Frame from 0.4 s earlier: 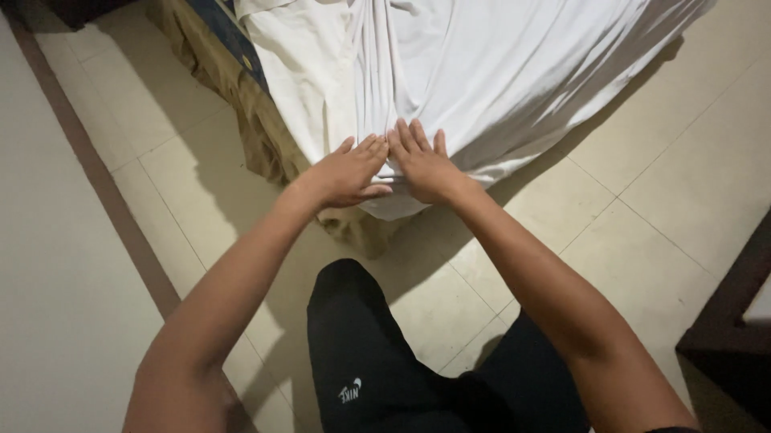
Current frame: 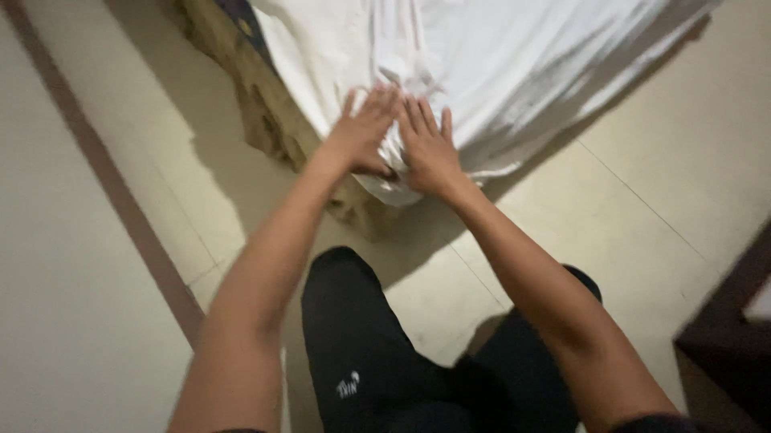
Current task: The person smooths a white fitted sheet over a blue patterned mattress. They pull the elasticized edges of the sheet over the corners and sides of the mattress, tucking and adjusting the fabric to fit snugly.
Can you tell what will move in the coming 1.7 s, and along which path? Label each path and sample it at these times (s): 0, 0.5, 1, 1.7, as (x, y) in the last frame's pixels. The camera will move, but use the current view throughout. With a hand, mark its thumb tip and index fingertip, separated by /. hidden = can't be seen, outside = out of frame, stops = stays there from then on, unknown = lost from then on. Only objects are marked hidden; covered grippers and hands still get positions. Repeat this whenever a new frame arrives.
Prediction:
left hand: (389, 185)/(397, 98) (393, 185)/(398, 100) (400, 182)/(392, 116) (399, 184)/(391, 118)
right hand: (410, 176)/(407, 110) (414, 163)/(408, 101) (414, 161)/(406, 116) (410, 142)/(404, 139)

